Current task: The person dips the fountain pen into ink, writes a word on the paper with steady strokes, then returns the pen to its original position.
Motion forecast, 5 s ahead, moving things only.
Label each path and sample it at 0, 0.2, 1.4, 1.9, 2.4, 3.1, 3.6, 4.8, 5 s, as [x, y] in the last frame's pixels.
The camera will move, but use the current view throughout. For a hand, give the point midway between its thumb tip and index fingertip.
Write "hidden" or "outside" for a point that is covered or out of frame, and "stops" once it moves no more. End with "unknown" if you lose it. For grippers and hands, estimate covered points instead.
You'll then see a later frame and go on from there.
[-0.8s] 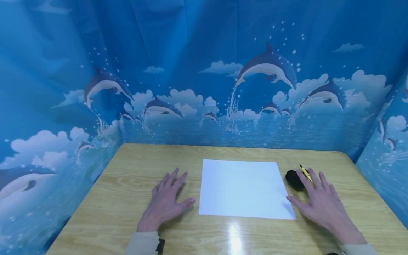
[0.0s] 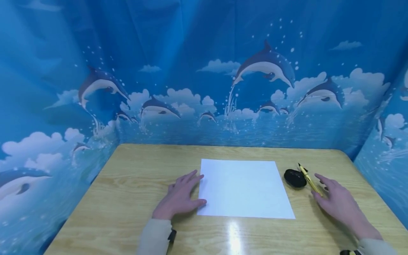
right hand: [313, 184] [315, 184] [312, 185] [313, 185] [315, 182] [321, 180] [317, 180] [312, 181] [312, 181]

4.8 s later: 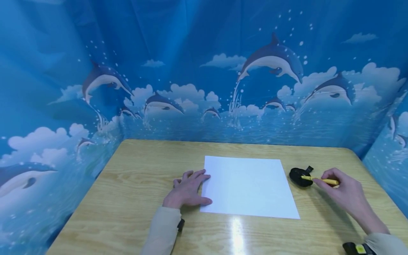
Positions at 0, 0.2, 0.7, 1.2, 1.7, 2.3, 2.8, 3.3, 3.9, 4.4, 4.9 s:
yellow fountain pen: [320, 181] [320, 180] [319, 180] [319, 179] [318, 178] [318, 177] [318, 177] [306, 178] [292, 177] [282, 176] [272, 174]
right hand: [318, 180] [318, 180] [313, 178] [309, 177] [306, 177] [305, 176] [303, 173] [291, 172] [277, 172] [268, 172] [259, 171]

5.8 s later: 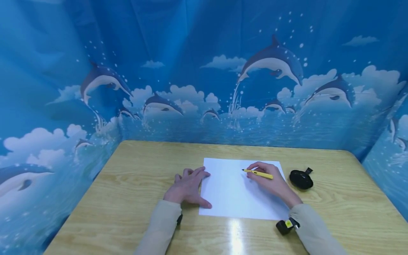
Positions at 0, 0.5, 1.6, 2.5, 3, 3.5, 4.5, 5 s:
yellow fountain pen: [258, 174] [248, 172] [235, 172] [234, 173] [236, 173] [239, 173] [244, 174] [246, 174]
right hand: [247, 172] [237, 172] [225, 173] [225, 174] [227, 174] [230, 174] [234, 175] [237, 175]

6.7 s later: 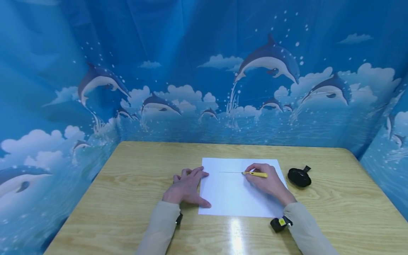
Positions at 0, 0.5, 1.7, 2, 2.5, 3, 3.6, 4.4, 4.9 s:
yellow fountain pen: [255, 174] [259, 174] [266, 175] [267, 175] [270, 176] [271, 176] [274, 177] [277, 176] [273, 173]
right hand: [245, 174] [249, 174] [255, 174] [256, 175] [260, 175] [261, 175] [264, 175] [267, 175] [261, 170]

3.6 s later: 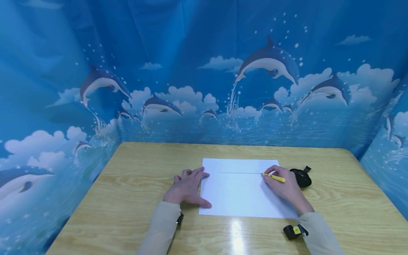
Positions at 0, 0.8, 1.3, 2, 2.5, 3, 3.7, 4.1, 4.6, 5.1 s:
yellow fountain pen: [274, 177] [277, 177] [273, 174] [256, 163] [254, 162] [254, 161] [254, 162] stops
right hand: [264, 176] [267, 175] [261, 171] [247, 163] [246, 162] [245, 162] [245, 163] [245, 164] stops

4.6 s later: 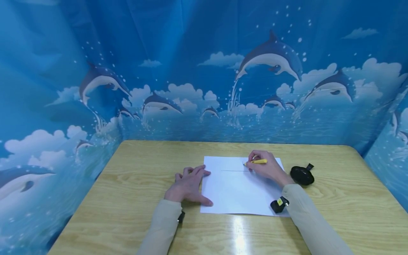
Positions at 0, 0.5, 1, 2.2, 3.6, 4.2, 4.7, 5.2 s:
yellow fountain pen: [256, 162] [256, 163] [256, 163] [256, 167] [255, 171] [254, 173] [252, 175] [251, 178]
right hand: [247, 163] [247, 164] [247, 166] [246, 169] [245, 174] [243, 179] [241, 181] [240, 184]

